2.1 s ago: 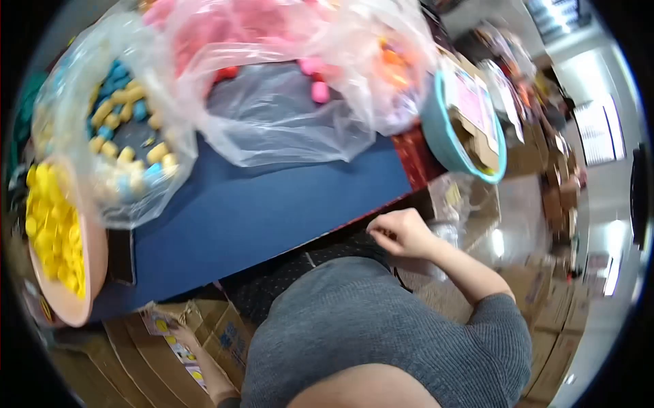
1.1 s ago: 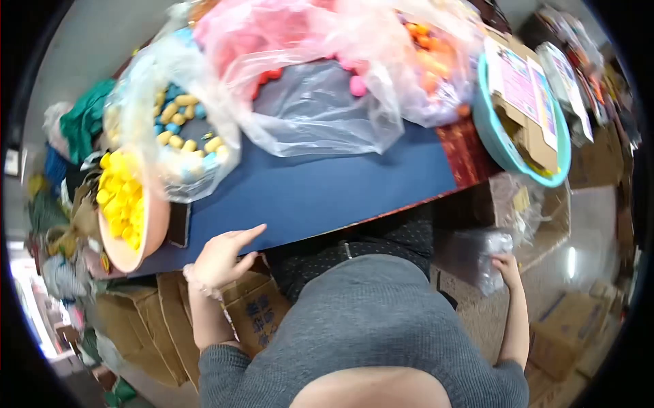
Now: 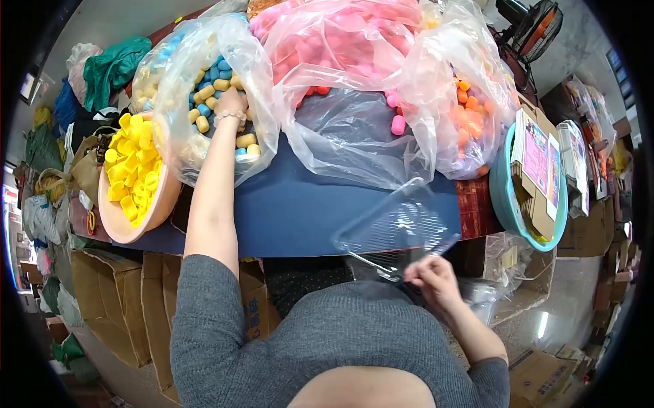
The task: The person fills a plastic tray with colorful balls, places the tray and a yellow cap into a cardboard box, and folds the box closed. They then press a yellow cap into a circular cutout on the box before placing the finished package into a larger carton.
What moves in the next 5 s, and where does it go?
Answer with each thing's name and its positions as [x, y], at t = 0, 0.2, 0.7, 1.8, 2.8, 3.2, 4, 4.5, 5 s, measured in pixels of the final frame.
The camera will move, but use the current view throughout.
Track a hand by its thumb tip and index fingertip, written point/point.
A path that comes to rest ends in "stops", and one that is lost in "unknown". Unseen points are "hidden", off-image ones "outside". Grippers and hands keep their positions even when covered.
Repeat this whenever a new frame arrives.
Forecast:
clear plastic tray: [396, 231] [358, 232] [358, 230] [358, 230] [357, 221] stops
cream capsule ball: hidden hidden [328, 230] [323, 207] stops
blue capsule ball: hidden hidden [342, 221] [339, 207] stops
purple capsule ball: hidden hidden hidden hidden hidden hidden [471, 89] [289, 224] [314, 225]
left hand: [245, 95]/[235, 97] [241, 100]/[231, 96] [344, 232]/[334, 214] [328, 100]/[326, 95] [349, 246]/[343, 224] [448, 138]/[454, 131] [459, 101]/[459, 92] [297, 231]/[284, 213] [316, 235]/[314, 214]
right hand: [425, 268]/[419, 267] [382, 262]/[375, 263] [342, 232]/[338, 210] [388, 125]/[390, 120] [453, 129]/[453, 132] [462, 70]/[465, 65] [451, 86]/[453, 82] [455, 77]/[454, 74] [342, 234]/[331, 210]

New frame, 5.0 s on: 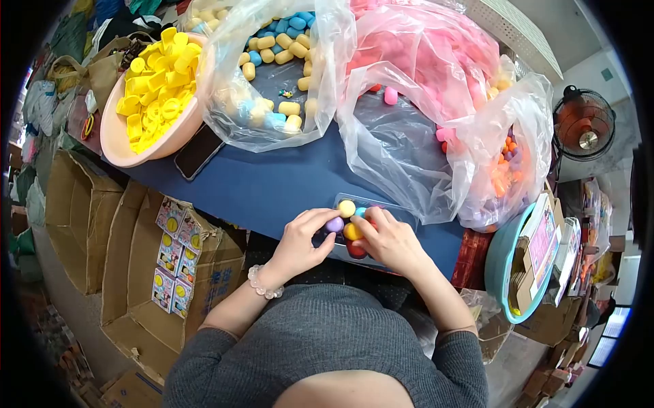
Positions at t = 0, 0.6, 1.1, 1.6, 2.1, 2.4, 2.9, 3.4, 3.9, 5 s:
colorful printed cardboard box: [542, 243] [542, 243] [542, 243] [542, 243] [542, 243] [542, 243] [542, 243] [542, 243] [542, 243] [548, 276]
left hand: [333, 235]/[339, 214] [323, 227]/[322, 210] [149, 117]/[143, 101] [153, 107]/[148, 101] [178, 114]/[181, 106] [161, 100]/[155, 92] [156, 87]/[151, 81] [351, 243]/[360, 220] [355, 231]/[344, 186] [571, 264]/[571, 252]
right hand: [358, 243]/[357, 217] [499, 138]/[501, 138] [554, 298]/[560, 292] [533, 341]/[536, 338] [358, 257]/[353, 245] [367, 253]/[365, 242] [394, 254]/[394, 244] [364, 253]/[401, 209] [398, 226]/[401, 217] [557, 284]/[584, 298]

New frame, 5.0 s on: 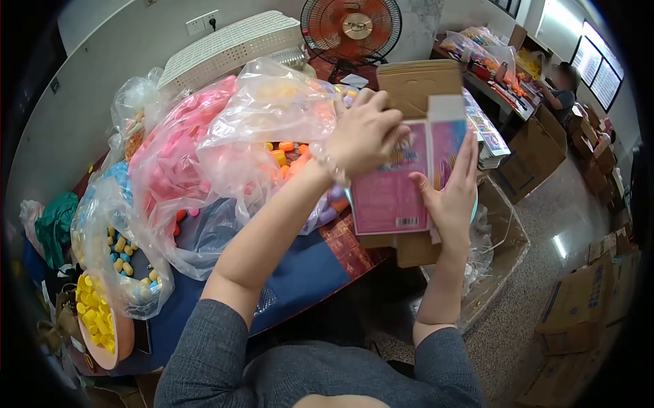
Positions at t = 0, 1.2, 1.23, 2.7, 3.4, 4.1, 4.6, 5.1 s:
clear plastic tray: [261, 296] [261, 296] [261, 296] [261, 296] [239, 309] [264, 299] hidden hidden
cream capsule ball: hidden [207, 298] [207, 298] [207, 298] [206, 301] [193, 311] [183, 318] [183, 315]
blue capsule ball: hidden [219, 292] [219, 292] [219, 292] [219, 295] [232, 294] hidden hidden
pink capsule ball: hidden [229, 287] [229, 287] [229, 287] [229, 291] [243, 290] hidden hidden
red capsule ball: hidden hidden hidden [201, 320] [222, 315] [236, 316] hidden hidden
purple capsule ball: hidden hidden hidden [187, 320] [209, 315] [197, 326] [187, 334] hidden
yellow capsule ball: hidden hidden hidden [192, 314] [211, 309] hidden hidden hidden
yellow plastic cylinder: hidden [241, 281] [241, 281] [241, 281] [249, 284] [257, 286] hidden hidden
colorful printed cardboard box: [409, 178] [186, 355] [187, 355] [158, 343] [176, 331] [195, 320] [219, 317] [214, 305]
left hand: [404, 143]/[392, 135] [158, 351]/[163, 345] [160, 351]/[164, 346] [194, 350]/[161, 326] [198, 337]/[191, 318] [233, 327]/[208, 300] [255, 349]/[233, 301] [221, 348]/[212, 308]
right hand: [413, 178]/[473, 134] [169, 336]/[169, 334] [171, 335]/[170, 333] [188, 365]/[181, 359] [243, 319]/[206, 286] [258, 284]/[260, 267] [248, 284]/[236, 294] [326, 261]/[320, 259]

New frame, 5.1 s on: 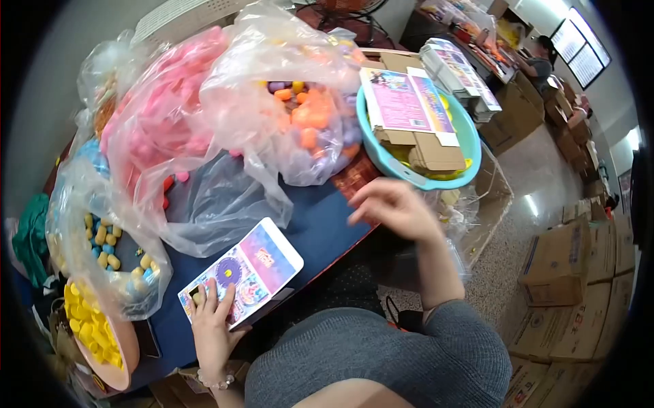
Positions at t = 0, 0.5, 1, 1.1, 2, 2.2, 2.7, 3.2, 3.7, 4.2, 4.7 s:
colorful printed cardboard box: [227, 283] [225, 283] [223, 287] [224, 290] [211, 287] [210, 286] [217, 293] [235, 300] [224, 312] [179, 301] [185, 307]
yellow round cap: hidden hidden [470, 115] [443, 117] [219, 246] [220, 244] [226, 261] [234, 282] [222, 298] [198, 292] [172, 283]
left hand: [246, 331]/[229, 286] [242, 331]/[225, 279] [242, 328]/[225, 281] [243, 327]/[227, 283] [214, 310]/[203, 275] [212, 308]/[201, 271] [223, 317]/[216, 287] [236, 291]/[218, 266] [241, 348]/[221, 284] [171, 313]/[160, 292] [200, 330]/[161, 300]
right hand: [371, 205]/[362, 204] [448, 132]/[450, 127] [470, 113]/[471, 110] [449, 118]/[446, 107] [220, 244]/[215, 243] [219, 242]/[215, 242] [230, 258]/[222, 256] [243, 288]/[231, 281] [246, 277]/[240, 281] [185, 276]/[171, 260] [219, 315]/[184, 294]

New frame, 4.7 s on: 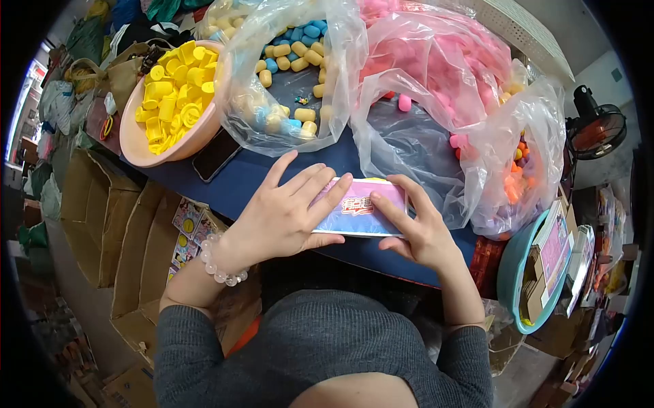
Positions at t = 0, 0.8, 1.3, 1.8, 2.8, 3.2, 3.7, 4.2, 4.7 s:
colorful printed cardboard box: [358, 207] [356, 223] [171, 283] hidden hidden hidden hidden hidden hidden
yellow round cap: [375, 180] [360, 194] [178, 304] hidden hidden hidden hidden hidden hidden
clear plastic tray: hidden hidden hidden hidden [446, 350] [497, 332] [427, 234] stops
cream capsule ball: hidden hidden hidden hidden hidden hidden hidden [408, 227] [385, 207]
blue capsule ball: hidden hidden hidden hidden hidden hidden hidden [433, 218] [396, 216]
left hand: [343, 236]/[345, 177] [297, 249]/[272, 183] [165, 289]/[163, 261] [248, 237]/[248, 229] [339, 196]/[349, 186] [270, 74]/[269, 61] [275, 74]/[278, 66] [408, 247]/[438, 215] [384, 219]/[401, 198]
right hand: [375, 245]/[372, 198] [381, 241]/[359, 237] [236, 266]/[212, 268] [381, 285]/[378, 281] [447, 364]/[447, 362] [496, 362]/[486, 362] [399, 305]/[395, 313] [423, 219]/[433, 206] [396, 227]/[405, 203]

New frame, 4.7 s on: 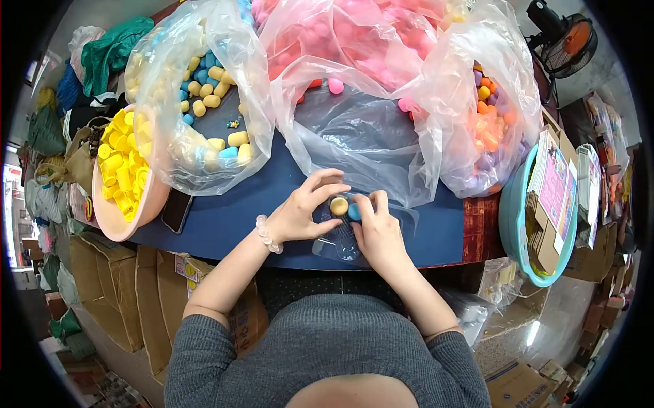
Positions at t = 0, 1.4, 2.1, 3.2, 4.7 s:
left hand: [339, 220]/[348, 194] [356, 257]/[352, 233] [488, 85]/[486, 74] [319, 235]/[322, 213] [295, 304]/[293, 266]
right hand: [357, 223]/[357, 197] [479, 157]/[478, 156] [501, 78]/[510, 72] [342, 246]/[344, 218] [311, 312]/[300, 263]

